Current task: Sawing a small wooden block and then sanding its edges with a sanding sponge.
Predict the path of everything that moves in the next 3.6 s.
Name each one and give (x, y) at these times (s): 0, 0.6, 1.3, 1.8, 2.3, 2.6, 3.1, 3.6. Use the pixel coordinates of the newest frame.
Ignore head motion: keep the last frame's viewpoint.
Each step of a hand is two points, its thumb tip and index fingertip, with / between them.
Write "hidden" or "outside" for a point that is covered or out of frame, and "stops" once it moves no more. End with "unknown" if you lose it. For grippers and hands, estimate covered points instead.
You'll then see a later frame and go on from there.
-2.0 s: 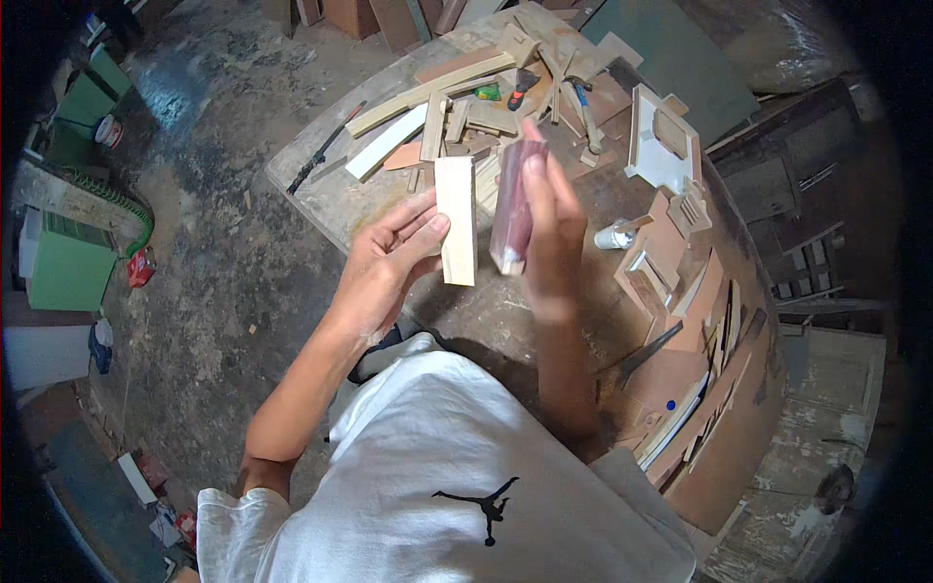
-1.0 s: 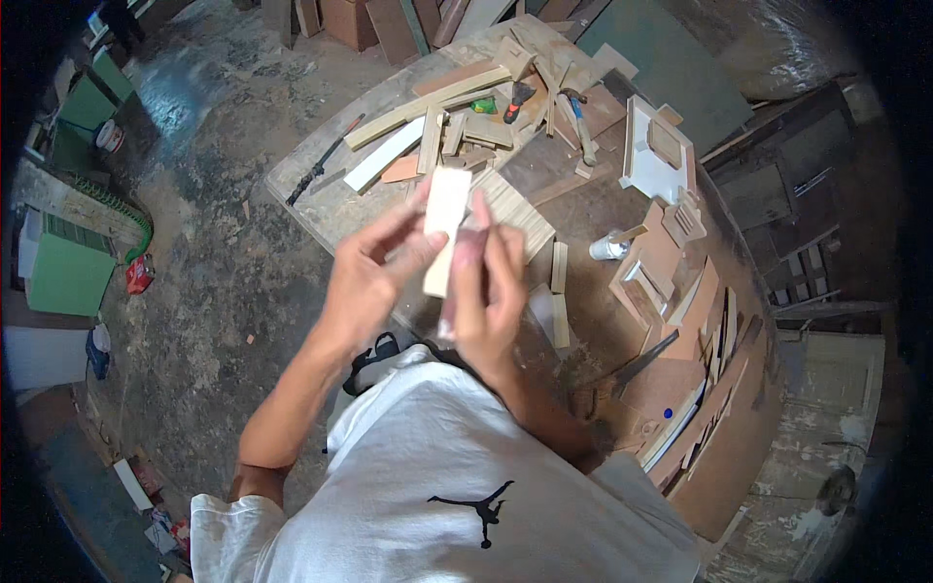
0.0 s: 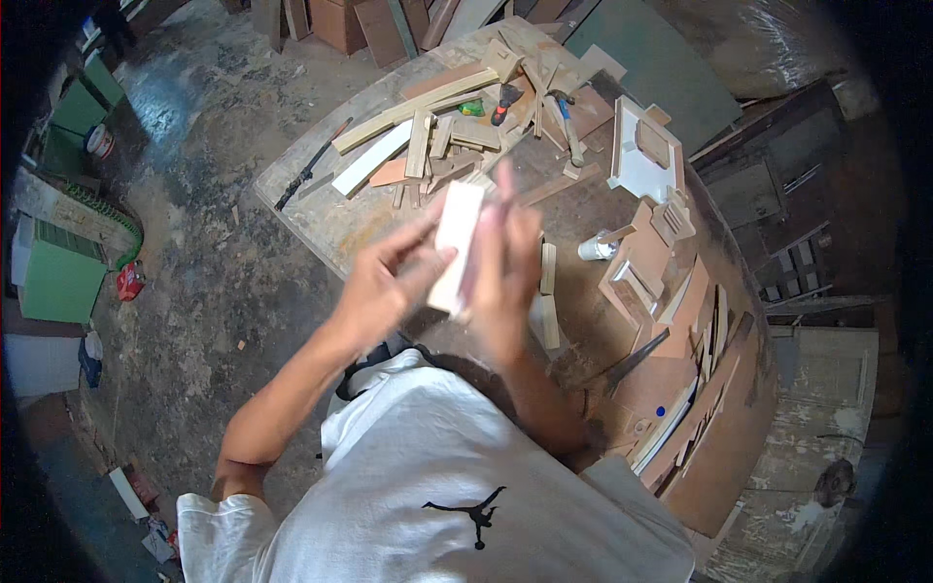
small pale wooden block: (456, 246) (458, 256) (476, 262) (425, 245) (445, 253) (447, 250) (451, 259) (464, 248)
maroon sanding block: (480, 259) (491, 243) (560, 147) (494, 259) (456, 296) (460, 292) (484, 245) (526, 199)
left hand: (452, 263)/(444, 208) (458, 266)/(448, 208) (464, 262)/(456, 209) (421, 242)/(429, 215) (440, 259)/(443, 231) (442, 269)/(439, 229) (444, 274)/(441, 234) (453, 258)/(457, 227)
right hand: (497, 202)/(507, 164) (504, 198)/(511, 156) (588, 120)/(579, 96) (522, 222)/(504, 200) (451, 272)/(479, 229) (450, 269)/(484, 224) (473, 228)/(499, 181) (546, 159)/(539, 126)

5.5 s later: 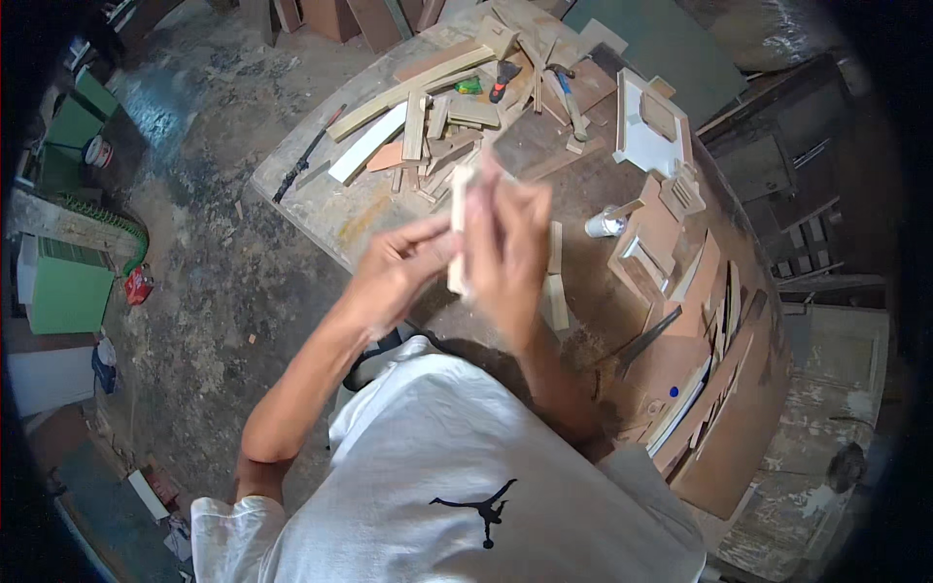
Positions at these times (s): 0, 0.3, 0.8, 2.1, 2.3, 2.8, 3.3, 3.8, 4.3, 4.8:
small pale wooden block: (459, 229) (482, 242) (457, 209) (477, 267) (435, 217) (456, 253) (454, 278) (436, 268) (450, 283) (464, 292)
maroon sanding block: (483, 230) (508, 199) (473, 248) (508, 245) (464, 276) (516, 213) (501, 256) (489, 276) (485, 253) (489, 243)
left hand: (457, 236)/(469, 209) (474, 241)/(482, 214) (454, 225)/(465, 203) (467, 276)/(470, 243) (446, 250)/(450, 219) (458, 267)/(458, 242) (466, 281)/(451, 295) (465, 282)/(454, 288) (463, 281)/(455, 289) (471, 289)/(464, 294)
right hand: (474, 208)/(486, 160) (506, 168)/(505, 138) (468, 196)/(482, 151) (494, 214)/(506, 169) (466, 236)/(477, 188) (541, 173)/(523, 145) (483, 248)/(476, 201) (478, 245)/(472, 206) (477, 234)/(467, 204) (483, 223)/(472, 192)

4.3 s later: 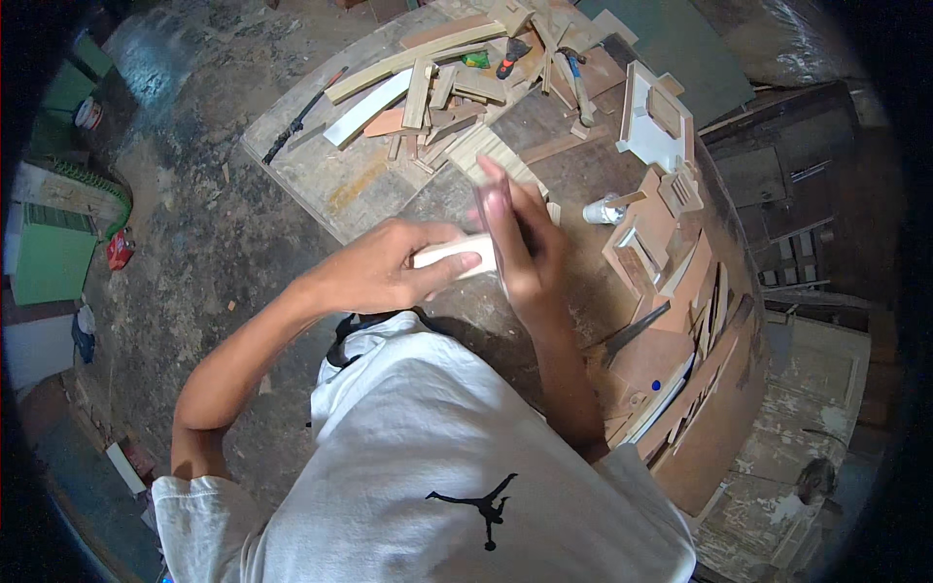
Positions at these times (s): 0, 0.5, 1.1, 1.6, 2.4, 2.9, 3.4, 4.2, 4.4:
small pale wooden block: (455, 258) (468, 269) (460, 259) (439, 203) (445, 226) stops
maroon sanding block: (496, 230) (499, 221) (498, 208) (500, 227) (500, 236) (494, 239) (496, 237) (491, 223) (496, 230)
left hand: (471, 257)/(458, 265) (478, 267)/(467, 272) (469, 260)/(459, 261) (462, 216)/(453, 227) (465, 231)/(452, 231) stops
right hand: (490, 210)/(481, 178) (496, 199)/(486, 166) (489, 200)/(480, 168) (490, 193)/(485, 157) (489, 224)/(487, 184) stops

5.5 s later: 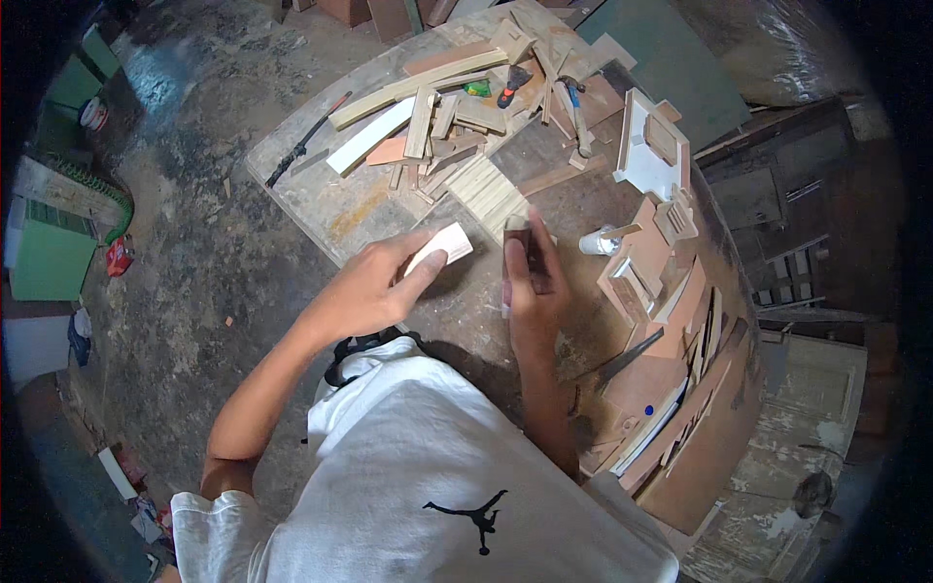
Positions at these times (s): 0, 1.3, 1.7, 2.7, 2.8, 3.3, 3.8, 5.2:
small pale wooden block: (436, 252) (410, 242) (399, 207) (388, 247) (389, 252) (382, 280) (405, 250) (436, 283)
maroon sanding block: (516, 264) (486, 278) (458, 294) (459, 278) (462, 280) (452, 283) (480, 272) (520, 256)
left hand: (446, 266)/(443, 244) (427, 238)/(416, 219) (360, 171)/(403, 174) (296, 194)/(331, 228) (293, 200)/(336, 240) (268, 253)/(337, 305) (314, 205)/(360, 254) (334, 221)/(386, 286)
right hand: (501, 253)/(518, 217) (495, 254)/(496, 225) (480, 260)/(462, 238) (497, 239)/(466, 204) (496, 241)/(463, 207) (503, 233)/(452, 209) (532, 235)/(492, 205) (569, 239)/(520, 207)

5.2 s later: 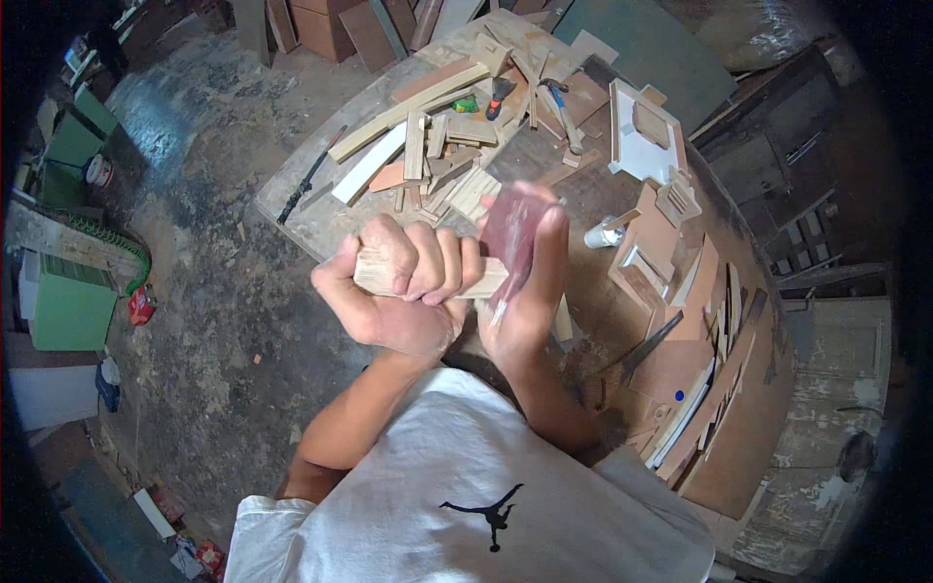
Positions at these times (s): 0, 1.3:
left hand: (336, 229)/(388, 283) (340, 243)/(418, 285)
right hand: (554, 225)/(506, 204) (573, 221)/(521, 189)

